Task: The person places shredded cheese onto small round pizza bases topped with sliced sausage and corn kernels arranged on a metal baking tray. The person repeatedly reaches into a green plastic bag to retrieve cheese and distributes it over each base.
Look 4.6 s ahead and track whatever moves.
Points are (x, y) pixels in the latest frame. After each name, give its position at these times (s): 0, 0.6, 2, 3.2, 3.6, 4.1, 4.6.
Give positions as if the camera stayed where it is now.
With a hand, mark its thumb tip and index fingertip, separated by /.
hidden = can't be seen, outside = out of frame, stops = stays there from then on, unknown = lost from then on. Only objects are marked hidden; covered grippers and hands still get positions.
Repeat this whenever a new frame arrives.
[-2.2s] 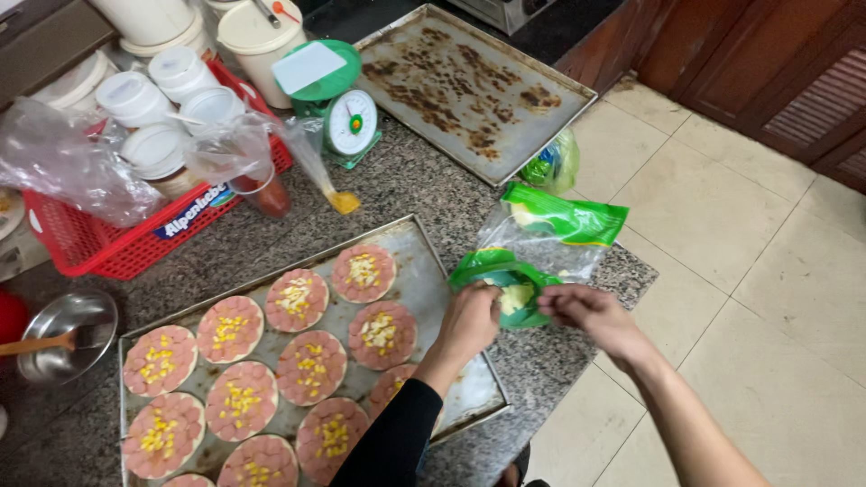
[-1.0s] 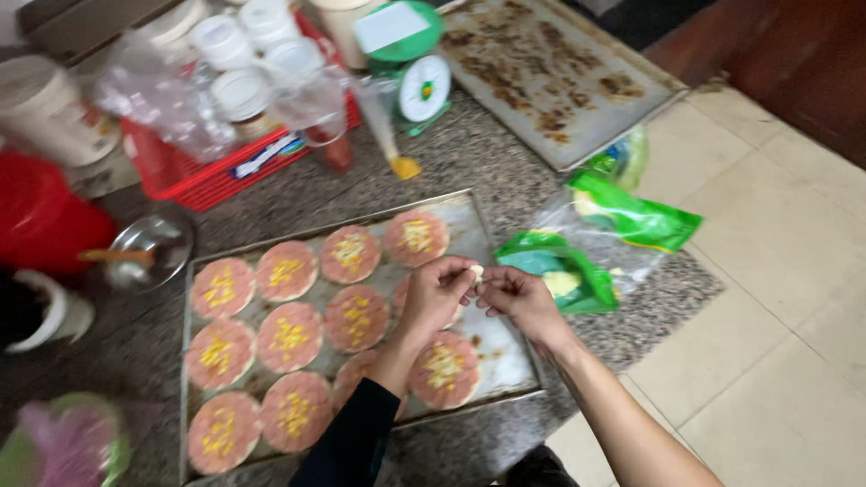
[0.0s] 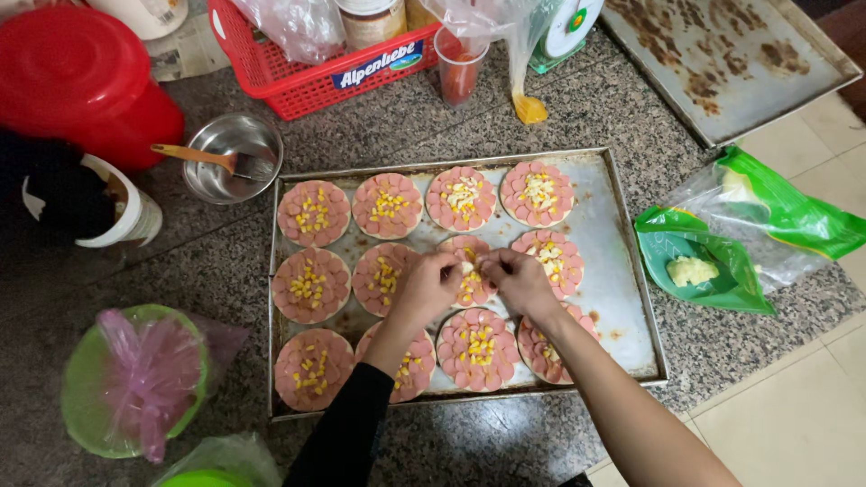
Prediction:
larger clump of shredded cheese: hidden hidden hidden hidden hidden (705, 262) (638, 260)
left hand: (461, 266)/(458, 261) (470, 266)/(466, 262) (468, 262)/(475, 251) (609, 267)/(609, 260) (689, 281)/(672, 275) (702, 268)/(697, 261) (624, 264)/(622, 255)
right hand: (484, 264)/(479, 264) (477, 264)/(474, 278) (483, 261)/(473, 268) (736, 280)/(718, 275) (758, 285)/(743, 271) (713, 276)/(702, 262) (666, 266)/(639, 255)

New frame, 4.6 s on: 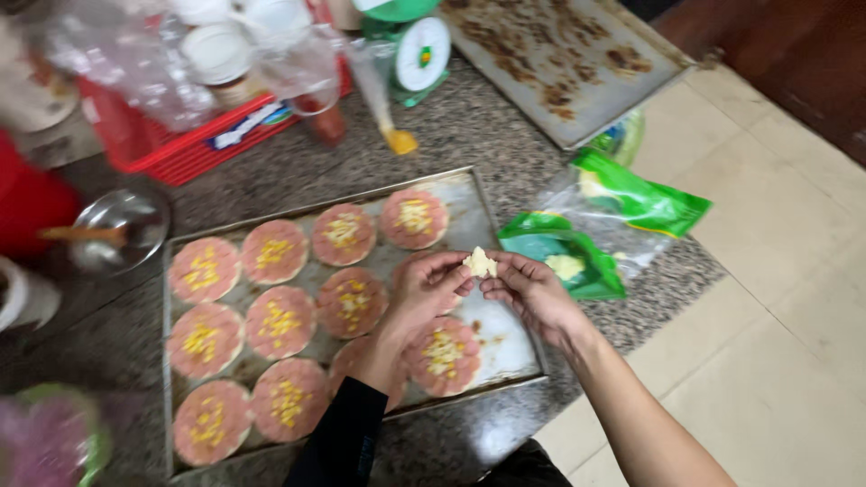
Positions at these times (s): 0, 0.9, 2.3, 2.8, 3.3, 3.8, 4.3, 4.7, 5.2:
larger clump of shredded cheese: (479, 264) (356, 303) (349, 289) (337, 292) (334, 299) hidden hidden hidden (341, 294)
left hand: (465, 270)/(469, 261) (346, 315)/(344, 295) (322, 296)/(327, 286) (322, 290)/(332, 282) (316, 299)/(318, 301) (308, 296)/(308, 302) (304, 292)/(302, 293) (302, 297)/(307, 291) (323, 315)/(320, 288)
right hand: (501, 265)/(482, 258) (371, 274)/(351, 276) (358, 289)/(356, 284) (349, 294)/(348, 293) (353, 296)/(353, 296) (348, 303)/(349, 295) (337, 305)/(343, 302) (346, 275)/(348, 303) (363, 278)/(347, 276)

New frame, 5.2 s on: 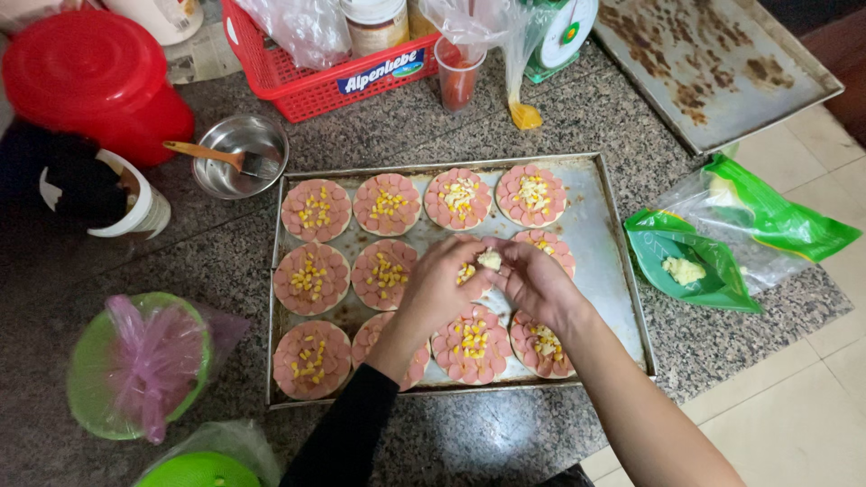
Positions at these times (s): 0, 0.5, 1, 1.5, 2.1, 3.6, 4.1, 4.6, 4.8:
larger clump of shredded cheese: (490, 260) (494, 249) (489, 256) (489, 255) (485, 281) (520, 269) (545, 321) (544, 359) (538, 358)
left hand: (483, 275)/(482, 249) (487, 256)/(481, 252) (484, 261)/(480, 254) (456, 251)/(453, 253) (465, 264)/(461, 255) (454, 266)/(454, 255) (554, 336)/(556, 314) (557, 378)/(542, 370) (549, 379)/(537, 363)
right hand: (506, 249)/(486, 243) (499, 256)/(488, 248) (498, 249)/(488, 256) (503, 254)/(490, 252) (475, 263)/(473, 266) (537, 238)/(521, 243) (557, 303)/(533, 298) (549, 360)/(533, 343) (540, 354)/(534, 350)

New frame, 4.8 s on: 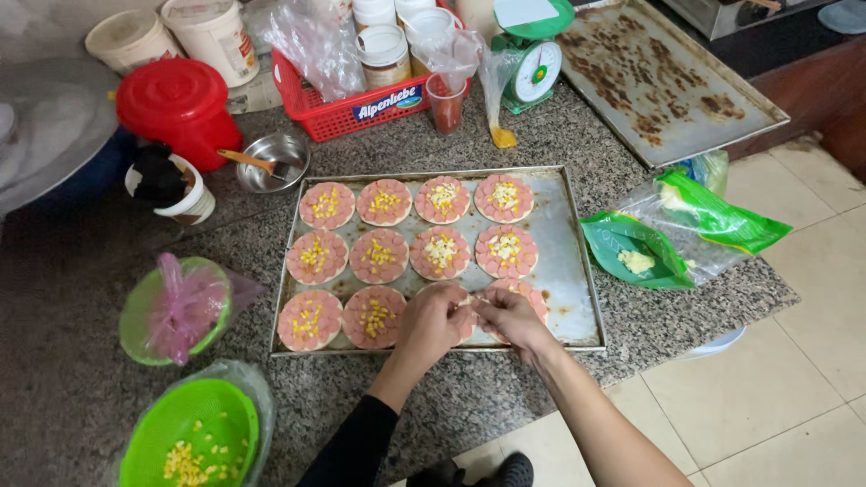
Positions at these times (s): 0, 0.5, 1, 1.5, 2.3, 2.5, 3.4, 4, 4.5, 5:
larger clump of shredded cheese: (467, 300) (448, 301) (450, 303) (453, 306) (461, 300) hidden hidden (450, 302) (453, 305) (457, 308)
left hand: (467, 307)/(460, 296) (436, 294)/(438, 296) (425, 293)/(431, 289) (436, 293)/(443, 285) (432, 289)/(429, 288) (427, 286)/(428, 287) (425, 288)/(425, 291) (426, 298)/(438, 288) (433, 289)/(431, 290) (424, 295)/(426, 292)
right hand: (474, 303)/(472, 303) (457, 304)/(451, 300) (453, 311)/(452, 312) (466, 307)/(455, 295) (451, 298)/(451, 299) (460, 300)/(455, 303) (455, 299)/(458, 301) (468, 296)/(455, 296) (455, 301)/(452, 312) (472, 301)/(458, 302)

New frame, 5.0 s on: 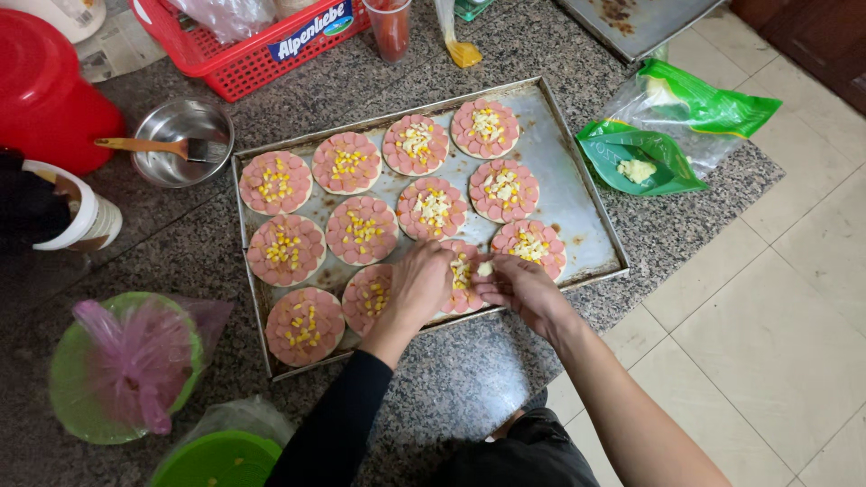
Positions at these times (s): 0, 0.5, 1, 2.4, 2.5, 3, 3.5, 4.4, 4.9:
larger clump of shredded cheese: (483, 269) (477, 274) (472, 279) (474, 263) (480, 256) (505, 260) (499, 268) (466, 272) (498, 271)
left hand: (447, 265)/(448, 261) (467, 267)/(467, 257) (447, 264)/(449, 254) (446, 271)/(450, 263) (451, 271)/(454, 261) (470, 287)/(471, 281) (475, 271)/(470, 268) (450, 264)/(445, 264) (448, 275)/(445, 278)
right hand: (500, 259)/(482, 262) (477, 267)/(468, 263) (481, 269)/(476, 266) (480, 263)/(468, 255) (485, 254)/(475, 249) (512, 255)/(502, 253) (509, 266)/(499, 263) (468, 275)/(465, 278) (506, 269)/(492, 261)

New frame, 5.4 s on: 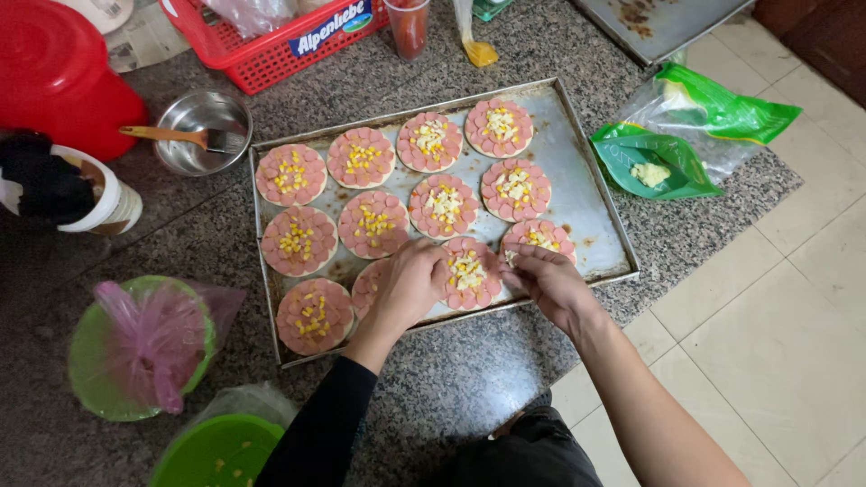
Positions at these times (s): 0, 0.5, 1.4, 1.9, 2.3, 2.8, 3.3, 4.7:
green and clear plastic cheese bag: (686, 134) (686, 134) (686, 134) (686, 134) (686, 134) (688, 137) (695, 150) (695, 151)
larger clump of shredded cheese: (510, 257) (486, 256) hidden hidden hidden hidden hidden hidden
left hand: (445, 261)/(444, 261) (453, 261)/(456, 254) (456, 265)/(458, 263) (497, 231)/(498, 231) (648, 192)/(633, 199) (660, 182)/(644, 172) (657, 232)/(663, 225) (646, 152)/(595, 146)
right hand: (517, 259)/(507, 249) (495, 249)/(482, 246) (504, 253)/(493, 259) (596, 237)/(581, 243) (740, 203)/(731, 214) (692, 193)/(695, 207) (755, 171)/(751, 188) (720, 164)/(703, 187)

